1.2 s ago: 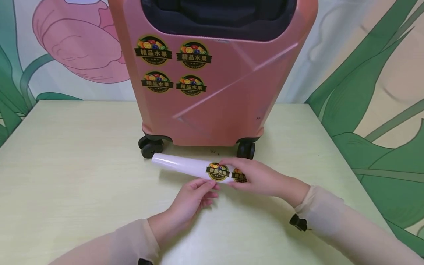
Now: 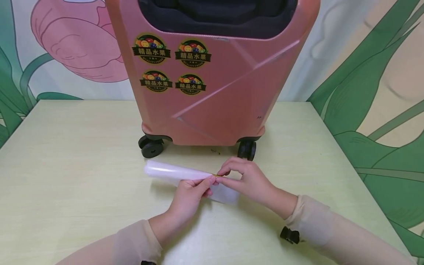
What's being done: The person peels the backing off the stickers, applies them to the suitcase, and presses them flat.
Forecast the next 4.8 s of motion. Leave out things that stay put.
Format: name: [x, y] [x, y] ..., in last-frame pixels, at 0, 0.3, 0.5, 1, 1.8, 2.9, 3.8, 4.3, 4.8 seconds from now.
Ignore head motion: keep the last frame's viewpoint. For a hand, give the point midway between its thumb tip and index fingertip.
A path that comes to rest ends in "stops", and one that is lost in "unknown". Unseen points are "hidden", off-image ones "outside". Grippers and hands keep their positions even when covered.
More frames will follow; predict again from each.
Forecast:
curled white sticker backing sheet: [193, 179] [194, 177] [194, 178] [195, 169] [205, 176] stops
round black fruit sticker: [219, 175] [217, 174] [222, 173] [224, 170] [219, 163] [209, 151] [199, 120] stops
left hand: [216, 175] [216, 175] [216, 175] [215, 178] [214, 169] [199, 152] [197, 152] [194, 148] [190, 144]
right hand: [216, 177] [217, 176] [218, 174] [222, 166] [225, 161] [220, 152] [211, 126] stops

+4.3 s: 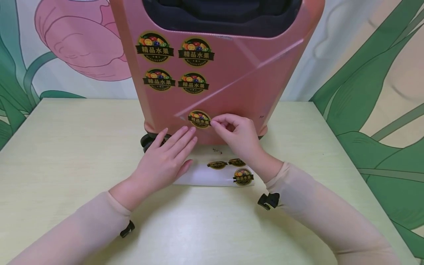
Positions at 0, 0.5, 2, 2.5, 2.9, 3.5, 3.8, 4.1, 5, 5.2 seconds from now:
left hand: [197, 147] [192, 143] [190, 137] [193, 123] [196, 129] unknown
right hand: [211, 125] [211, 125] [231, 59] [221, 44] stops

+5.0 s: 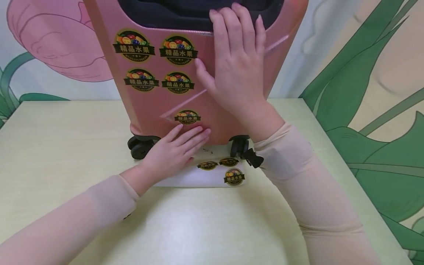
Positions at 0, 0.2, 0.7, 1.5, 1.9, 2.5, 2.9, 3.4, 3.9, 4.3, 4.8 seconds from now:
curled white sticker backing sheet: [197, 176] [197, 176] [197, 176] [197, 176] [197, 176] [197, 176] [197, 176] [195, 176] [184, 168] [177, 166] [171, 172]
round black fruit sticker: [234, 177] [234, 177] [234, 177] [234, 177] [234, 177] [234, 177] [234, 177] [231, 177] [217, 173] [216, 169] [215, 173]
left hand: [202, 142] [198, 130] [198, 131] [188, 133] [180, 142] [177, 146] [173, 161] [202, 188] [212, 179] [209, 178] [211, 176]

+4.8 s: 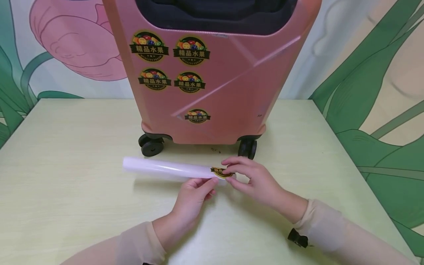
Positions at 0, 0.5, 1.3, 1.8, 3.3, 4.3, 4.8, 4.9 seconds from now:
curled white sticker backing sheet: [180, 170] [178, 168] [190, 160] [190, 180] [189, 187] stops
round black fruit sticker: [223, 172] [225, 176] [230, 165] [230, 159] [223, 112] [222, 104] stops
left hand: [218, 175] [221, 174] [216, 180] [225, 179] [204, 140] [205, 124] [206, 119] [207, 118]
right hand: [224, 174] [221, 176] [231, 160] [234, 157] [237, 123] [235, 112] [234, 111] unknown

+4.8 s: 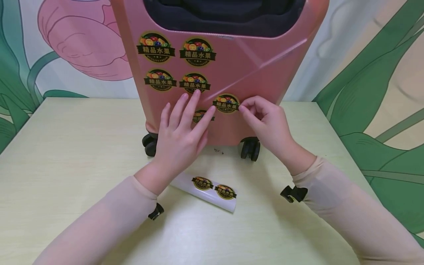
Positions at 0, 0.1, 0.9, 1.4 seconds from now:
left hand: [210, 120] [211, 119] [210, 118] [212, 92]

